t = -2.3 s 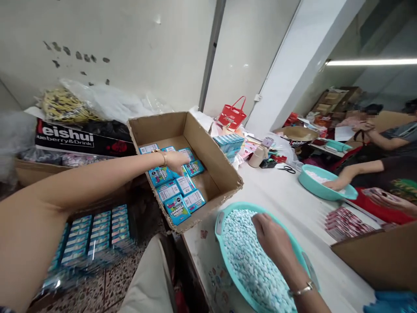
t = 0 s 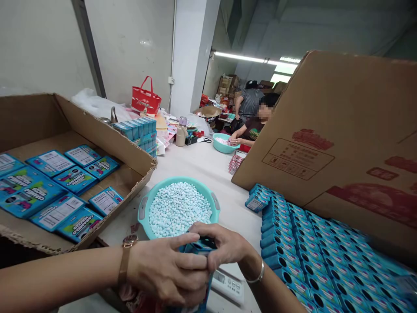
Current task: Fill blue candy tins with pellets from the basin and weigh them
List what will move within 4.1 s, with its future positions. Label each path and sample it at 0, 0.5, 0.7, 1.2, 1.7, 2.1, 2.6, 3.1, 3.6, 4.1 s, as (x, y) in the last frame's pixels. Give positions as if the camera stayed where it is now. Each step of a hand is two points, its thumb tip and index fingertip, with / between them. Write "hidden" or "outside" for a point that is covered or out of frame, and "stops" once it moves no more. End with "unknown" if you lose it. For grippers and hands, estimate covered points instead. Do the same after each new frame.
blue candy tin: (194, 274) (187, 214) (188, 216) (175, 201) (178, 199) (176, 198) (178, 197) (175, 200) (177, 202) (186, 205)
blue candy tin: (206, 252) (196, 205) (193, 208) (178, 198) (181, 196) (179, 194) (182, 193) (178, 195) (181, 198) (189, 201)
left hand: (191, 296)/(201, 299) (184, 229)/(190, 203) (180, 214)/(191, 196) (169, 210)/(173, 197) (177, 209)/(176, 190) (179, 205)/(173, 185) (178, 205)/(175, 185) (177, 206)/(173, 186) (174, 209)/(176, 190) (177, 213)/(184, 200)
right hand: (213, 265)/(186, 245) (199, 197)/(198, 190) (196, 193)/(191, 196) (184, 186)/(182, 185) (189, 181)/(184, 185) (187, 174)/(187, 175) (186, 176)/(184, 178) (186, 175)/(184, 176) (187, 182)/(183, 182) (190, 191)/(189, 194)

